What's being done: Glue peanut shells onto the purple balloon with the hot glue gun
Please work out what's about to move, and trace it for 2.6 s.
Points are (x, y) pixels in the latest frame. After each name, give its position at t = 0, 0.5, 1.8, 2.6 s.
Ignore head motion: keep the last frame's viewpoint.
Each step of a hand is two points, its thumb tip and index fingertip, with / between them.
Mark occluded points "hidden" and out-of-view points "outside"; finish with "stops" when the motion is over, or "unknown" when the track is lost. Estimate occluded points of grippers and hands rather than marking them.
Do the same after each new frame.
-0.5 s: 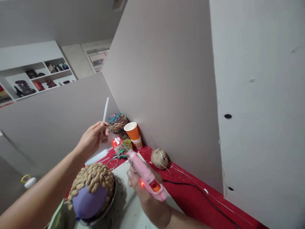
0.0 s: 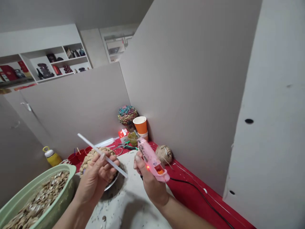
pink hot glue gun: (152, 159) (132, 155) (103, 125) (100, 128)
translucent white glue stick: (102, 155) hidden (114, 146) (106, 143)
right hand: (135, 155)/(137, 165) (129, 162)/(129, 159) (103, 131)/(106, 133) (100, 133)/(104, 135)

